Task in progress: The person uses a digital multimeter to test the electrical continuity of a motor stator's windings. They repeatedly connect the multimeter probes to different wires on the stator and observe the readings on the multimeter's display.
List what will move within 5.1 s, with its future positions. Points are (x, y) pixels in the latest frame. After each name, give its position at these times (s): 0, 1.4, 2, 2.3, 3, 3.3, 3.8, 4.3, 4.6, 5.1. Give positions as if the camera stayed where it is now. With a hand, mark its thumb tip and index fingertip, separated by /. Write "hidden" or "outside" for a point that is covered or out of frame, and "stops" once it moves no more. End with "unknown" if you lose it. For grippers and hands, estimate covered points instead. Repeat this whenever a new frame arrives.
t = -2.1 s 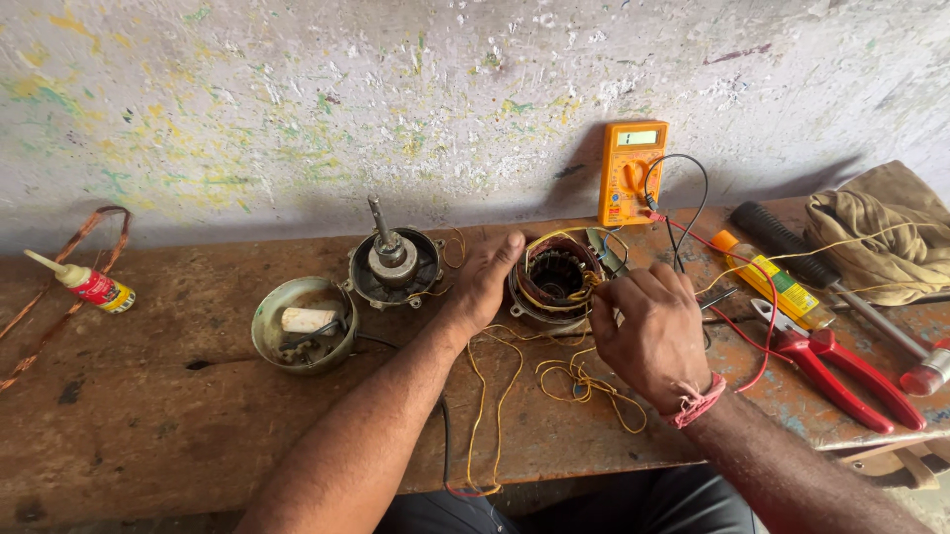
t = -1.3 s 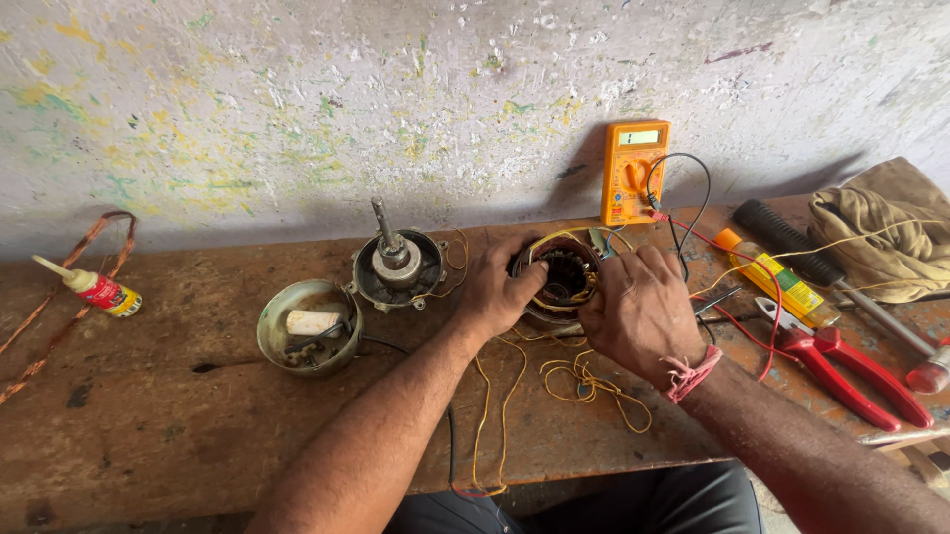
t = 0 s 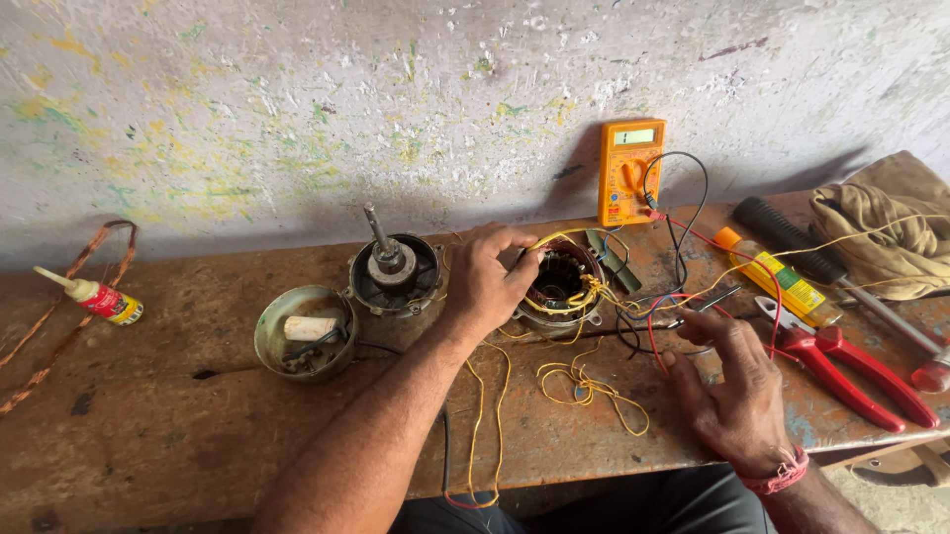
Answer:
red multimeter test lead: (775, 304) (775, 304) (775, 304) (775, 304) (775, 304) (775, 304) (775, 304) (734, 385) (734, 448) (734, 448)
left hand: (535, 256)/(529, 245) (520, 187)/(528, 180) (546, 192)/(548, 173) (563, 198)/(564, 178) (572, 195)/(567, 197) (575, 211)/(568, 204) (570, 233)/(572, 229) (556, 238)/(550, 235) (537, 246)/(530, 243) (536, 271)/(526, 269)
right hand: (670, 358)/(690, 316) (557, 174)/(545, 165) (565, 177)/(560, 166) (583, 182)/(579, 172) (603, 190)/(601, 180) (679, 158)/(676, 150) (802, 320)/(801, 299) (739, 419)/(742, 406) (802, 421)/(802, 392) (847, 416)/(851, 405)

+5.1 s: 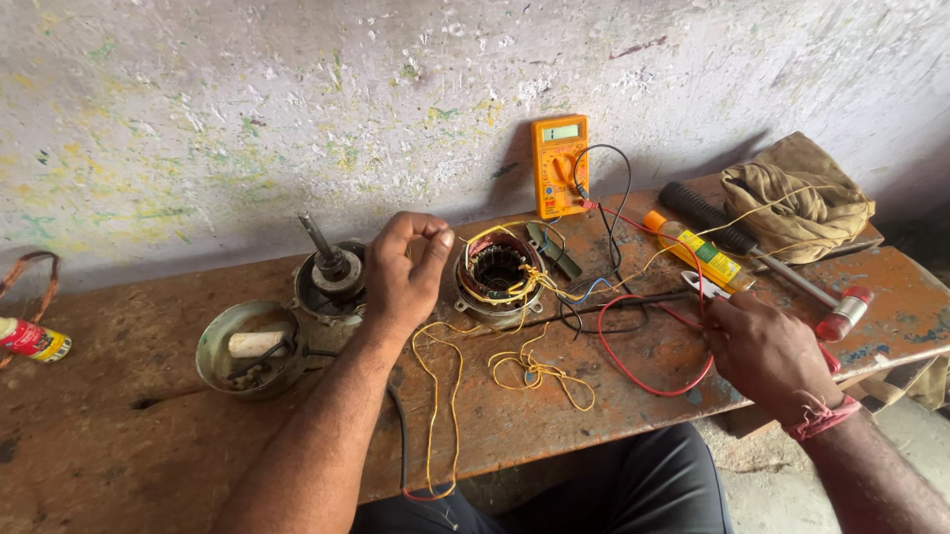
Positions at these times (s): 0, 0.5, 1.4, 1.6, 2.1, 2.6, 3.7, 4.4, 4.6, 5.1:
red multimeter test lead: (631, 378) (576, 384) (494, 411) (501, 412) (501, 418) (505, 418) (486, 409) (484, 413) (480, 412) (470, 397)
black multimeter test lead: (623, 301) (623, 301) (607, 281) (622, 284) (625, 327) (620, 300) (581, 309) (613, 295) (676, 257) (598, 295)
left hand: (445, 233)/(438, 233) (528, 336)/(529, 277) (488, 322)/(486, 334) (495, 316)/(494, 331) (492, 321)/(489, 336) (494, 322)/(492, 336) (475, 319)/(469, 331) (472, 323)/(466, 335) (469, 320)/(472, 327) (470, 318)/(462, 310)
right hand: (704, 328)/(708, 320) (602, 343)/(595, 330) (638, 298)/(626, 282) (645, 328)/(632, 313) (664, 378)/(660, 359) (646, 279)/(647, 266) (600, 270)/(603, 248) (672, 251)/(672, 215) (702, 268)/(689, 231) (588, 358)/(573, 348)

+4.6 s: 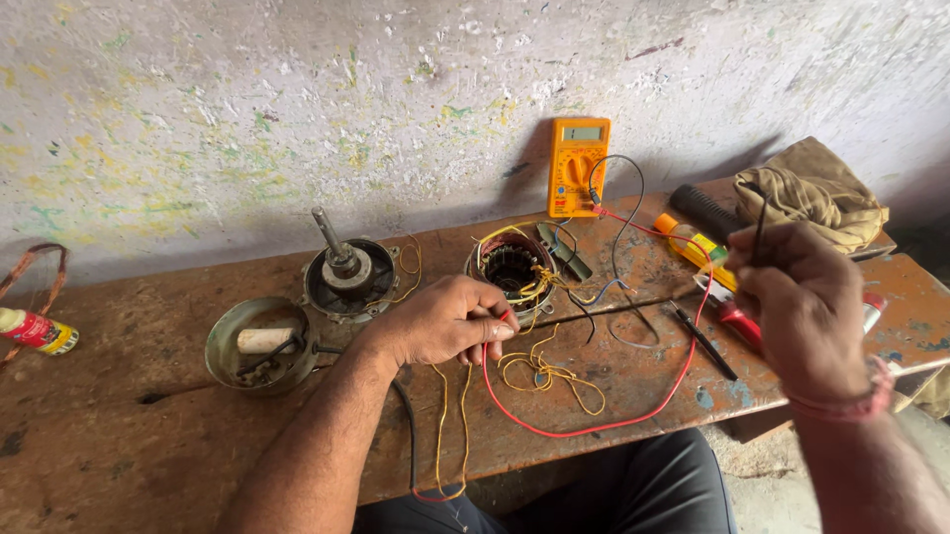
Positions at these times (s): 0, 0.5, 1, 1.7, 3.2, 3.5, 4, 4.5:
red multimeter test lead: (517, 421) (507, 407) (512, 423) (506, 409) (521, 355) (523, 350) (510, 358) (516, 362)
black multimeter test lead: (727, 270) (649, 308) (626, 298) (627, 295) (675, 307) (681, 301) (673, 318) (692, 317)
left hand: (508, 328)/(510, 336) (510, 326)/(501, 318) (544, 341)/(545, 335) (538, 335)/(538, 328) (501, 252)/(500, 249) (509, 246)/(511, 231) (495, 248)/(499, 249) (506, 249)/(506, 253)
right hand: (750, 281)/(737, 243) (634, 371)/(617, 360) (571, 346)/(586, 346) (563, 365)/(570, 362) (681, 347)/(677, 342) (678, 347)/(676, 340) (711, 344)/(706, 333) (692, 387)/(680, 374)

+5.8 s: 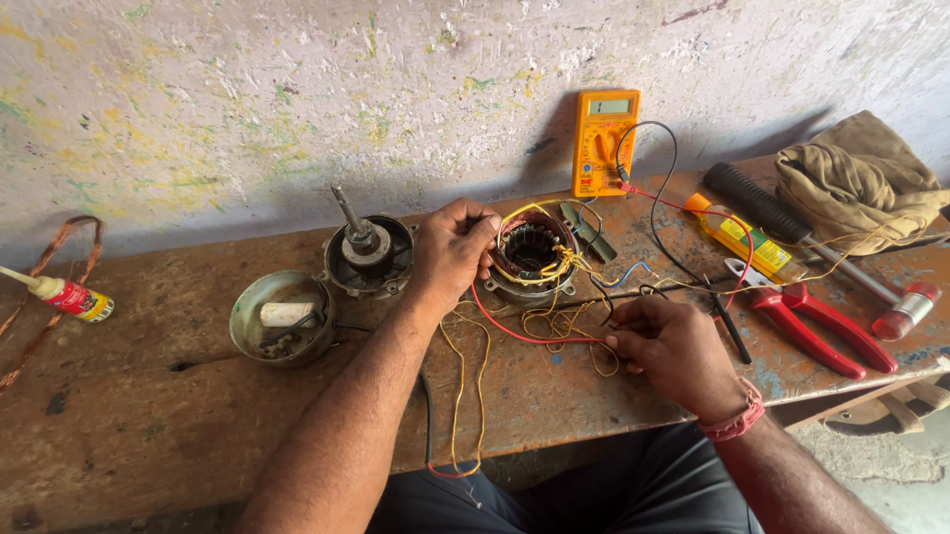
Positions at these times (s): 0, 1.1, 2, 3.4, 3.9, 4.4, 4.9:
red multimeter test lead: (502, 326) (499, 326) (502, 329) (497, 307) stops
left hand: (496, 220)/(496, 228) (496, 214)/(496, 222) (497, 219)/(498, 227) (479, 211)/(483, 204) (494, 210)/(500, 200) (496, 200)/(497, 208) (494, 199)/(493, 208)
right hand: (612, 339)/(614, 321) (619, 328)/(624, 333) (622, 339)/(623, 322) (627, 333)/(632, 329) stops

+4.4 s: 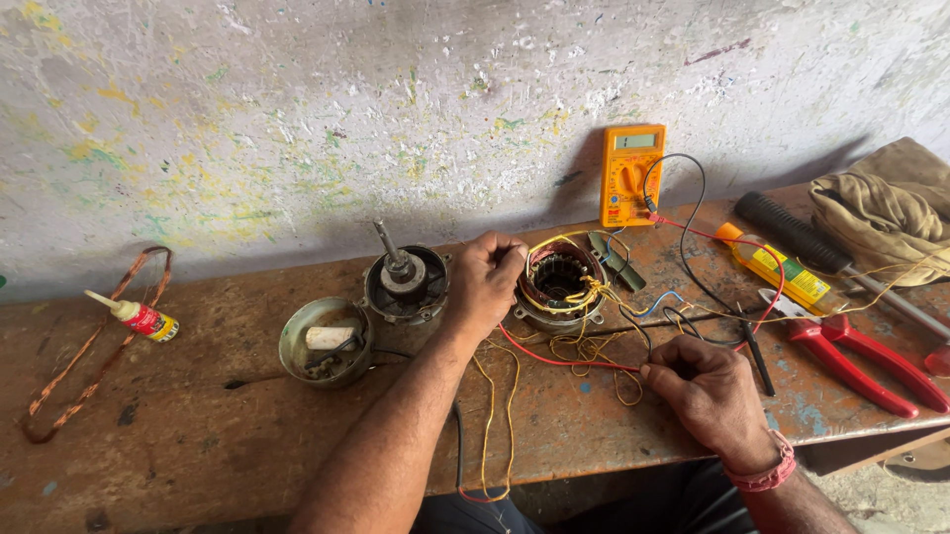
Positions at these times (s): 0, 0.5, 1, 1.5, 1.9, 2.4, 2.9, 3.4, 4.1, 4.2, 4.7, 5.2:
red multimeter test lead: (527, 350) (526, 354) (524, 355) (522, 354) (521, 355) (522, 357) (522, 358) (522, 355) (540, 395) (556, 392) (587, 374) (587, 385)
black multimeter test lead: (686, 323) (685, 329) (683, 329) (681, 327) (680, 327) (677, 330) (678, 329) (678, 329) (714, 333) (727, 318) (727, 250) (711, 263)
left hand: (522, 251)/(523, 258) (520, 251)/(519, 258) (517, 250)/(517, 257) (515, 249)/(515, 255) (513, 252)/(513, 258) (510, 255)/(512, 259) (510, 255)/(513, 260) (512, 250)/(513, 255) (522, 294)/(521, 285) (532, 288)/(530, 279) (561, 265)/(558, 259) (554, 271)/(551, 266)
right hand: (647, 372)/(653, 368) (645, 376)/(651, 372) (643, 376)/(650, 376) (642, 375)/(649, 374) (640, 376)/(648, 377) (638, 377)/(646, 377) (639, 377)/(647, 376) (637, 373)/(643, 371) (754, 331)/(763, 330) (754, 295)/(758, 279) (721, 287)/(695, 278) (693, 269)/(692, 259)

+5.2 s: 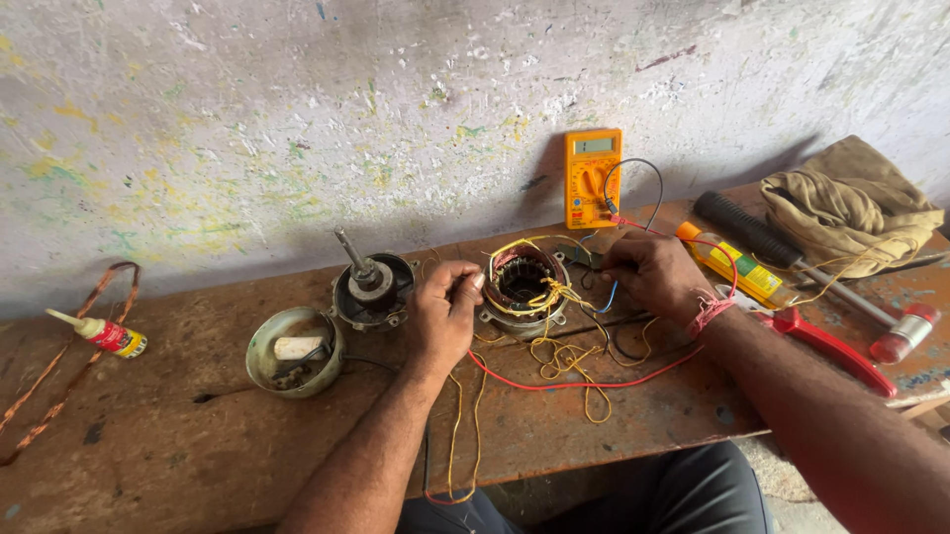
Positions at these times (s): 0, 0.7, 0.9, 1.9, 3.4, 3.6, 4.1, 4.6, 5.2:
red multimeter test lead: (508, 383) (516, 352) (511, 357) (508, 351) (505, 351) (505, 349) (504, 356) stops
black multimeter test lead: (623, 267) (612, 254) (607, 257) (597, 268) stops
left hand: (477, 277)/(475, 272) (486, 255)/(483, 249) (482, 257)/(478, 251) (490, 258)/(487, 244) (485, 250)/(487, 252) (485, 248)/(486, 251) (483, 256)/(486, 258) stops
right hand: (608, 273)/(608, 264) (623, 265)/(609, 255) (614, 268)/(601, 260) (608, 284)/(592, 271) (602, 282)/(586, 272) stops

